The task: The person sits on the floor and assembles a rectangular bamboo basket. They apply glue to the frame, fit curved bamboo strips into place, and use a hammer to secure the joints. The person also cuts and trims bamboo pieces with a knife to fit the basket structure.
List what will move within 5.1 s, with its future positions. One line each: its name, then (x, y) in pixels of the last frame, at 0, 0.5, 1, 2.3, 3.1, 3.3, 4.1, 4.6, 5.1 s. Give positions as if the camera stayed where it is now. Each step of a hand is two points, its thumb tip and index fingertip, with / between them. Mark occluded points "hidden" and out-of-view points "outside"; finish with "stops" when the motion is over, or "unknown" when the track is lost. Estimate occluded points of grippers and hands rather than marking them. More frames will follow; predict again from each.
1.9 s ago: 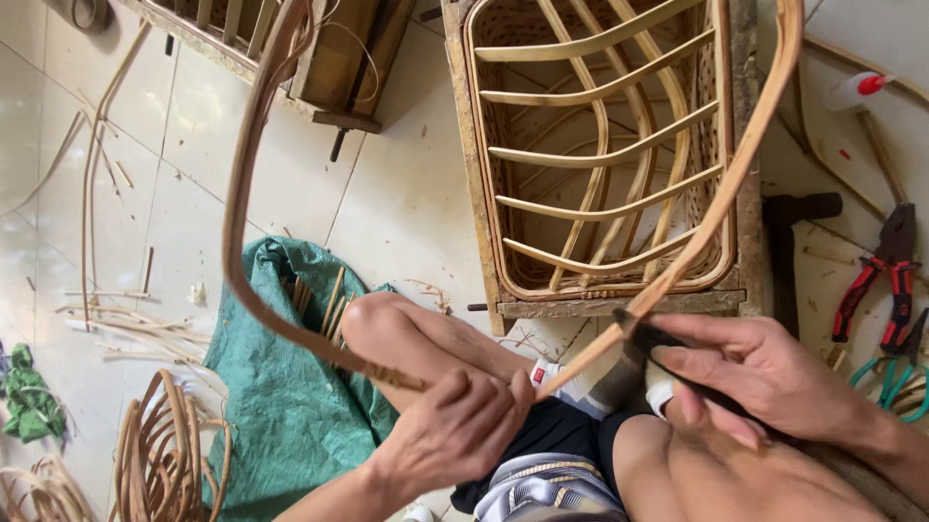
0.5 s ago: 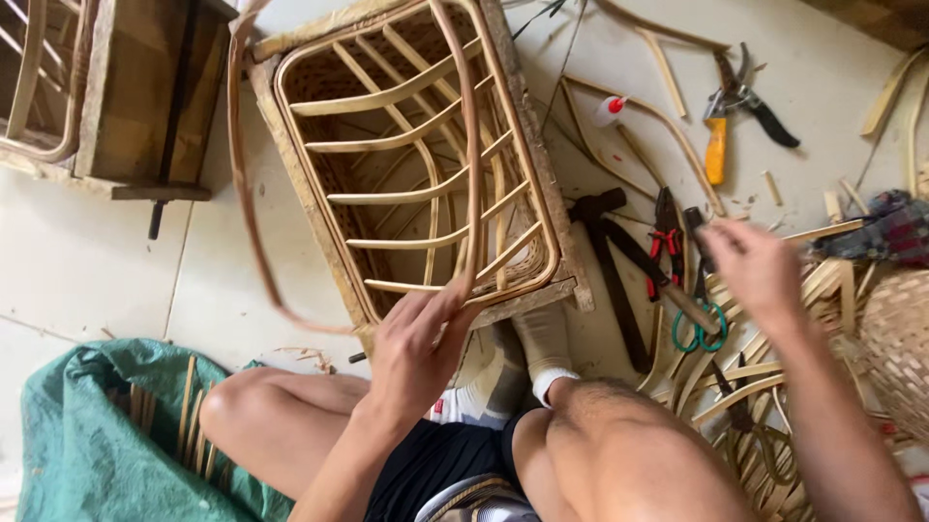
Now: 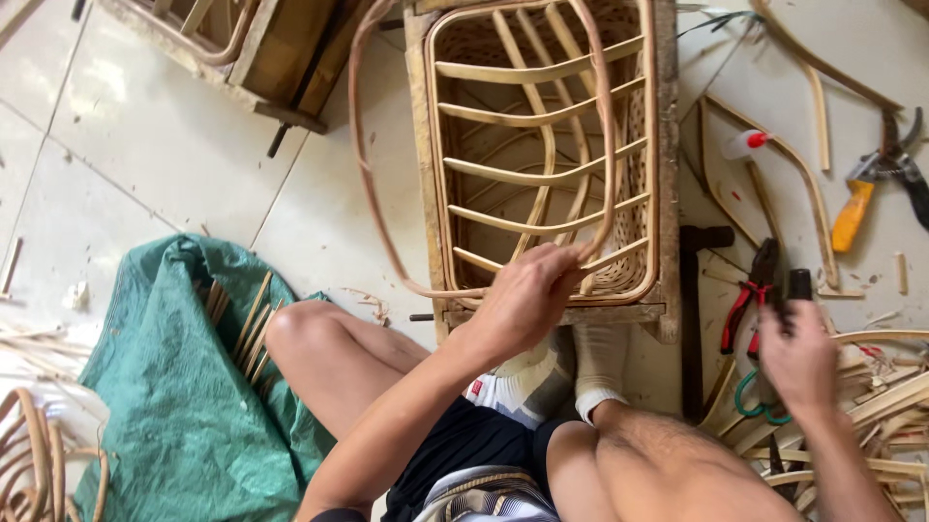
rounded rectangular rattan hoop: (483, 130) (495, 132) (546, 149) (413, 155) (377, 144) (415, 99) (409, 186) (198, 296) (206, 286)
dark-bladed knife with wooden handle: (787, 326) (726, 401) (735, 380) (667, 433) (692, 420) (690, 366) (728, 339) stops
thin bamboo sliver: hidden hidden hidden hidden (601, 352) (599, 342) (592, 306) (588, 286) (578, 293)
left hand: (579, 273)/(587, 247) (563, 305)/(574, 278) (526, 333)/(525, 299) (488, 384)/(506, 340) (465, 388)/(486, 342) (482, 341)/(495, 296) (471, 366)/(475, 334) (330, 350)/(285, 339) (602, 365)/(593, 323)
right hand: (765, 311)/(781, 311) (686, 323)/(657, 293) (728, 281)/(659, 268) (624, 390)/(582, 351) (642, 375)/(611, 336) (666, 362)/(642, 327) (771, 291)/(746, 283) (616, 303)/(615, 290) (610, 309)/(605, 298)

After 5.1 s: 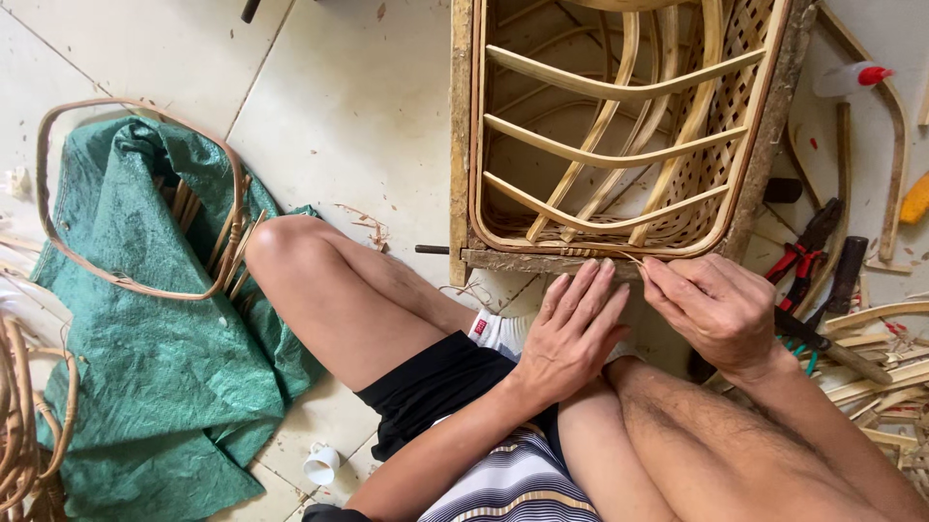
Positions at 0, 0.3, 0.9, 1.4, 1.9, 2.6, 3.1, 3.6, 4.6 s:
small glue bottle with red cap: (851, 78) (851, 78) (851, 78) (851, 78) (851, 78) (851, 78) (851, 78) (851, 78) (907, 123)
thin bamboo sliver: (615, 252) (615, 253) (618, 254) (638, 251) (647, 252) (644, 249) (645, 258) (644, 254) (635, 255)
left hand: (622, 332)/(623, 287) (623, 326)/(624, 286) (606, 316)/(617, 282) (608, 318)/(616, 281) (614, 319)/(629, 277) (627, 325)/(636, 291) (632, 314)/(662, 265) (628, 303)/(661, 261) (630, 299)/(670, 266)
right hand: (649, 274)/(650, 262) (652, 276)/(650, 264) (659, 271)/(656, 254) (680, 267)/(677, 247) (693, 265)/(683, 243) (691, 261)/(684, 245) (688, 261)/(684, 245) (685, 263)/(683, 248) (858, 153)/(892, 129)

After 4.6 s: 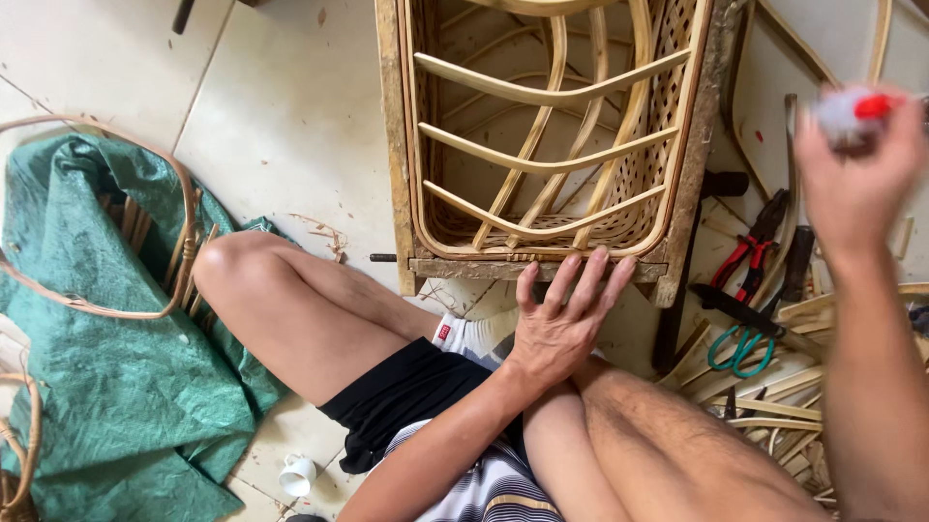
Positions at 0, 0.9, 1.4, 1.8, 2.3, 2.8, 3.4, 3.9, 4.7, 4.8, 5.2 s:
small glue bottle with red cap: (852, 113) (698, 278) (689, 276) (683, 276) (684, 275) (678, 276) (675, 278) (653, 276) (719, 275) (716, 275) (727, 268)
left hand: (593, 298)/(628, 265) (601, 293)/(631, 262) (604, 294)/(631, 262) (607, 292)/(629, 261) (606, 290)/(629, 260) (597, 293)/(629, 261) (598, 301)/(618, 272) (604, 307)/(590, 290) stops
right hand: (809, 143)/(840, 118) (731, 305)/(727, 253) (728, 299)/(720, 249) (726, 301)/(717, 248) (720, 302)/(716, 248) (718, 301)/(709, 248) (709, 303)/(704, 247) (688, 297)/(682, 252) (740, 296)/(744, 251) (737, 299)/(738, 250) (748, 289)/(756, 240)

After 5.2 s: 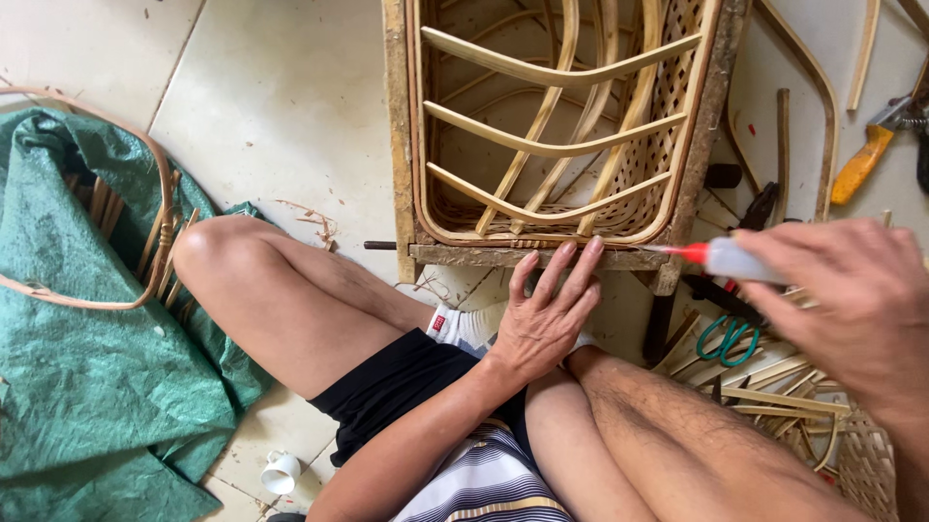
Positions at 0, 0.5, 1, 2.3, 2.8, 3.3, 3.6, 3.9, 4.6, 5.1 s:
small glue bottle with red cap: (737, 260) (801, 101) (769, 82) stops
thin bamboo sliver: (602, 244) (602, 243) (599, 237) (591, 237) (591, 242) (590, 243) (596, 242) (591, 244) (581, 238) (578, 240)
left hand: (578, 302)/(589, 284) (575, 303)/(588, 283) (574, 298)/(587, 280) (572, 323)/(564, 301) (577, 304)/(577, 283) (565, 314)/(579, 289) (563, 312)/(574, 291) (562, 313)/(576, 291) (585, 306)/(578, 287) (583, 304)/(575, 286)
right hand: (746, 283)/(757, 235) (773, 106)/(799, 95) (729, 235)/(734, 232) (632, 242)/(629, 232) (630, 246)/(627, 236) (616, 249)/(612, 244) (629, 248)/(630, 235) (648, 270)/(643, 242) (621, 237)/(630, 239) (601, 242)/(595, 235)

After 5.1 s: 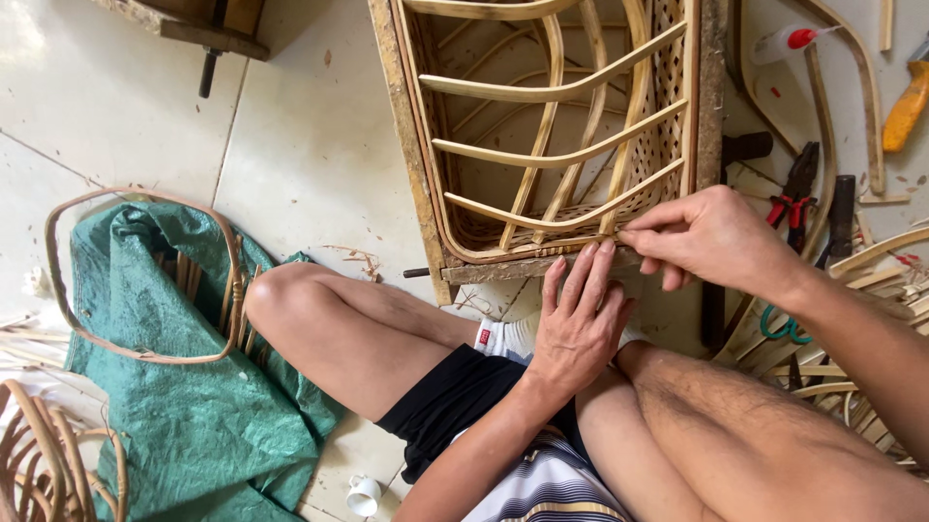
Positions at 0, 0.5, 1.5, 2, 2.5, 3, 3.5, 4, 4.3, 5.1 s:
small glue bottle with red cap: (782, 43) (782, 43) (782, 43) (801, 38) (710, 254) (681, 259) (704, 240) (709, 231) (719, 231) (756, 209)
thin bamboo sliver: (608, 239) (606, 238) (616, 238) (608, 244) (623, 232) (620, 233) (626, 235) stops
left hand: (626, 303)/(614, 287) (567, 299)/(568, 305) (590, 245)/(598, 260) (579, 249)/(605, 275) (595, 245)/(612, 260) (594, 244)/(609, 260) (591, 243)/(601, 243) (599, 240)/(608, 251) (597, 242)/(606, 241) (643, 237)/(646, 237)
right hand: (633, 238)/(626, 231) (636, 241)/(629, 232) (675, 202)/(696, 193) (783, 47)/(803, 26) (728, 279)/(732, 224) (721, 280)/(707, 230) (751, 260)/(735, 213) (748, 243)/(731, 199) (758, 245)/(748, 207) (806, 210)/(780, 188)

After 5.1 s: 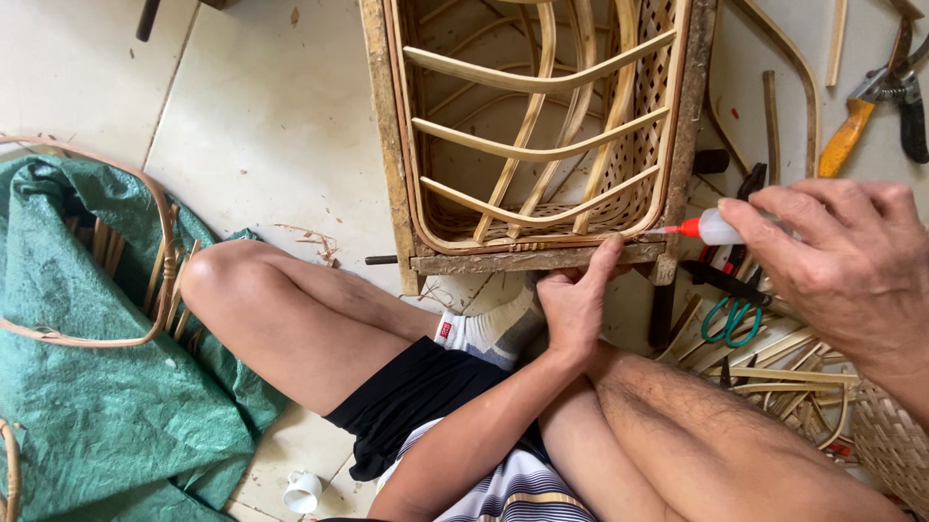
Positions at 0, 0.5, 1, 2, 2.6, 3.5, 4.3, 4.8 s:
dark-bladed knife with wooden handle: (752, 294) (752, 294) (752, 294) (752, 294) (752, 294) (752, 294) (685, 339) (654, 356)
small glue bottle with red cap: (721, 226) (831, 165) (759, 86) (751, 91) (755, 114) stops
thin bamboo sliver: (592, 241) (599, 239) (609, 261) stops
left hand: (610, 245)/(612, 245) (637, 248)/(634, 247) (555, 310)/(556, 292) (541, 282)/(577, 247) (542, 286)/(581, 252) (548, 276)/(578, 249) (576, 295)/(607, 257) (544, 302)/(549, 267)
right hand: (757, 233)/(738, 210) (791, 188)/(800, 174) (744, 92)/(757, 77) (739, 104)/(754, 89) (673, 270)/(676, 258) (746, 293)/(761, 281) (671, 314)/(661, 307) (636, 318)/(618, 310)

